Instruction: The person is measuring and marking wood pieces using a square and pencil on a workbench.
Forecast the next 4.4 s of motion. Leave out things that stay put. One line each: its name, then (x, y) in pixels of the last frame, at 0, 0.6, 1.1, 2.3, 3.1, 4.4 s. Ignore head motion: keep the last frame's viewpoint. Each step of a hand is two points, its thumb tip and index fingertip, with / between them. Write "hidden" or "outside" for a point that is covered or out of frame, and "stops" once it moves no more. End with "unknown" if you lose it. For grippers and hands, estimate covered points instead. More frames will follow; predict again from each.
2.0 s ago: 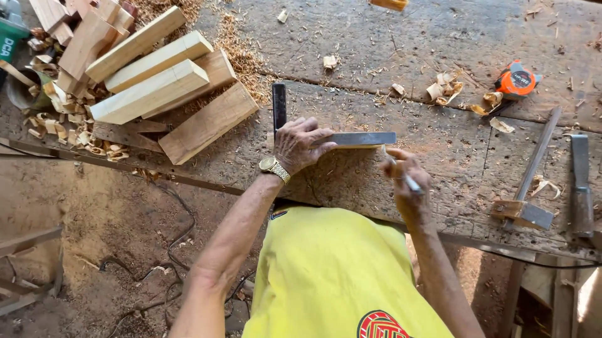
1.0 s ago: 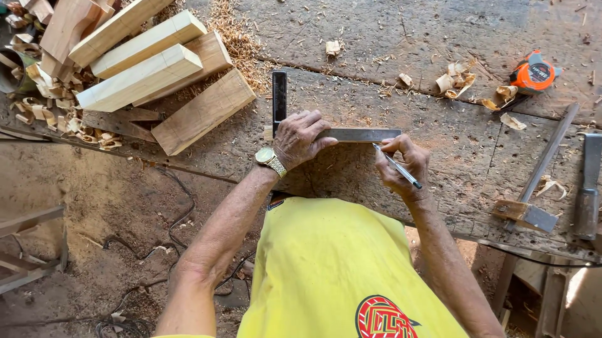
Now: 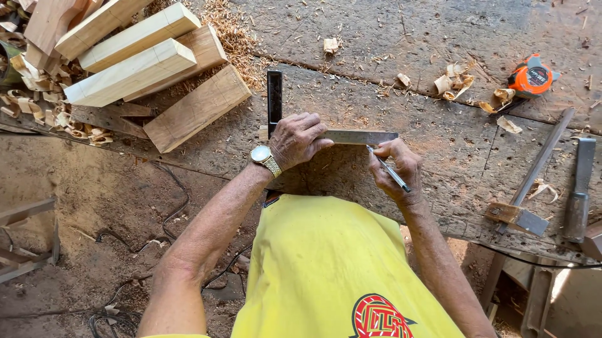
metal try square with black handle: (333, 137) (332, 137) (354, 87) (366, 91) (364, 90) (370, 97)
silver marking pen: (388, 169) (388, 168) (370, 181) (373, 151) (393, 172) (389, 168)
left hand: (333, 141)/(323, 132) (333, 141)/(323, 132) (363, 101)/(351, 112) (335, 159)/(364, 141) (330, 157)/(361, 143) (339, 180)/(343, 146)
right hand: (372, 153)/(377, 155) (369, 152)/(376, 154) (362, 166)/(357, 166) (361, 151)/(357, 159) (394, 162)/(387, 149) (368, 161)/(367, 189)

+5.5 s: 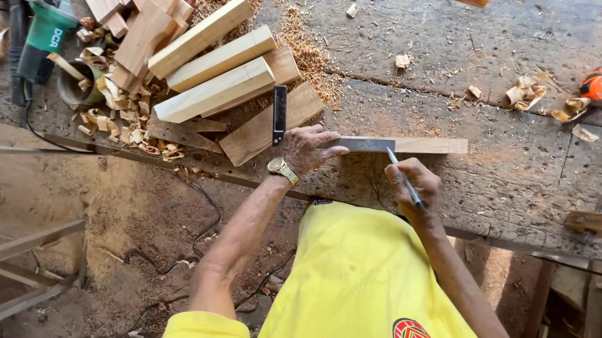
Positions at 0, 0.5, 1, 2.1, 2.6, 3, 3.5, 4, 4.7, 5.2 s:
metal try square with black handle: (340, 144) (341, 142) (341, 143) (338, 142) (338, 142) (338, 142) (339, 142) (332, 79) (396, 98) (358, 98)
silver marking pen: (405, 179) (403, 149) (401, 150) (390, 166) (388, 164) (385, 164) (384, 164) (371, 198) (341, 176) (342, 171)
left hand: (345, 149)/(337, 138) (345, 149)/(337, 139) (344, 148)/(336, 139) (340, 146)/(335, 138) (340, 147)/(334, 139) (340, 148)/(335, 139) (340, 147)/(335, 140) (330, 101)/(337, 103) (315, 157)/(327, 159) (361, 152)/(357, 156)
right hand: (391, 167)/(390, 168) (385, 152)/(389, 140) (383, 152)/(386, 139) (374, 157)/(378, 154) (370, 159)/(376, 157) (368, 156)/(374, 155) (368, 156)/(373, 154) (357, 183)/(351, 162) (379, 177)/(382, 161) (372, 166)/(357, 139)

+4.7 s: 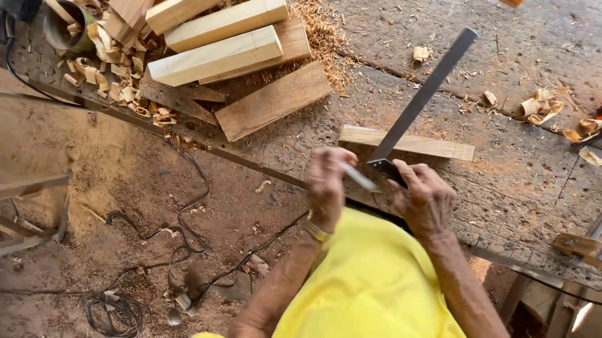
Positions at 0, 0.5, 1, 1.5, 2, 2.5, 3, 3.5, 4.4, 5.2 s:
metal try square with black handle: (422, 98) (381, 92) (374, 89) (375, 87) (376, 88) (379, 88) (382, 90) (382, 90) (562, 134) (376, 190)
silver marking pen: (357, 176) (352, 167) (350, 164) (349, 162) (349, 161) (341, 159) (344, 166) (348, 165) (355, 133) (358, 150)
light rectangular wood block: (407, 144) (407, 144) (402, 141) (402, 140) (402, 141) (405, 143) (407, 146) (408, 145) (414, 175) (425, 166)
left hand: (332, 152)/(344, 156) (375, 150)/(370, 153) (374, 146)/(368, 151) (372, 146)/(366, 149) (372, 147)/(366, 148) (362, 149)/(358, 155) (349, 142)/(355, 151) (356, 142)/(359, 153) (379, 147)/(359, 149) (373, 174)/(373, 136)
right hand: (391, 178)/(397, 163) (384, 166)/(374, 136) (378, 162)/(366, 136) (376, 162)/(367, 137) (376, 162)/(367, 139) (380, 160)/(367, 140) (385, 164)/(369, 144) (383, 165)/(370, 142) outside (406, 158)/(413, 143)

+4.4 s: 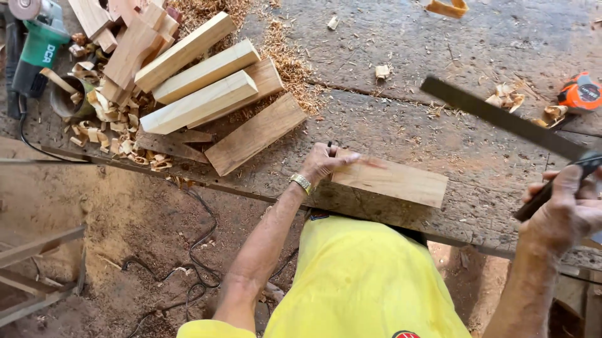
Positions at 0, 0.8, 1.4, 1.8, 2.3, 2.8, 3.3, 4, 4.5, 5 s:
metal try square with black handle: (513, 123) (359, 199) (376, 186) (368, 179) (365, 175) (364, 178) (366, 177) (368, 178) (537, 179) (577, 200)
silver marking pen: (330, 148) (338, 164) (340, 182) (349, 189) (345, 189) (340, 181) (359, 153) (361, 147) (390, 168) (500, 211)
light rectangular wood block: (388, 179) (396, 170) (402, 166) stops
left hand: (354, 159)/(337, 162) (355, 184)/(349, 148) (368, 181)/(343, 184) (367, 178)/(367, 186) (363, 179)/(363, 189) (350, 162)/(353, 179) (363, 148)/(362, 144) (364, 142)/(366, 138) (398, 174)/(401, 161) (482, 212)/(472, 204)
right hand: (565, 164)/(582, 168) (382, 165)/(386, 151) (388, 149)/(389, 140) (378, 153)/(378, 139) (376, 152)/(375, 136) (369, 162)/(375, 139) (371, 161)/(375, 139) (372, 158)/(377, 136) (498, 186)/(514, 177) (488, 214)/(468, 216)

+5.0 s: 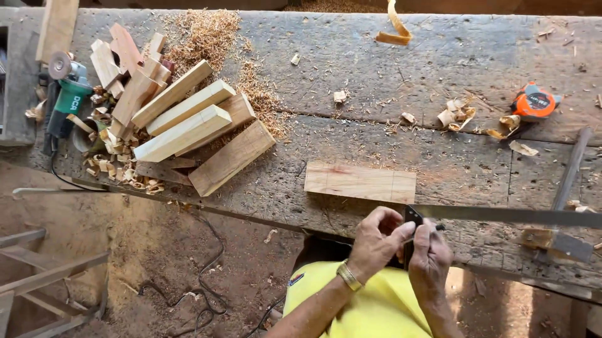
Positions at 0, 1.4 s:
metal try square with black handle: (499, 215) (360, 204)
silver marking pen: (435, 227) (412, 203)
light rectangular wood block: (360, 182) (332, 185)
left hand: (411, 229)/(405, 221) (359, 166)/(353, 157)
right hand: (421, 231)/(409, 233) (428, 197)/(401, 190)

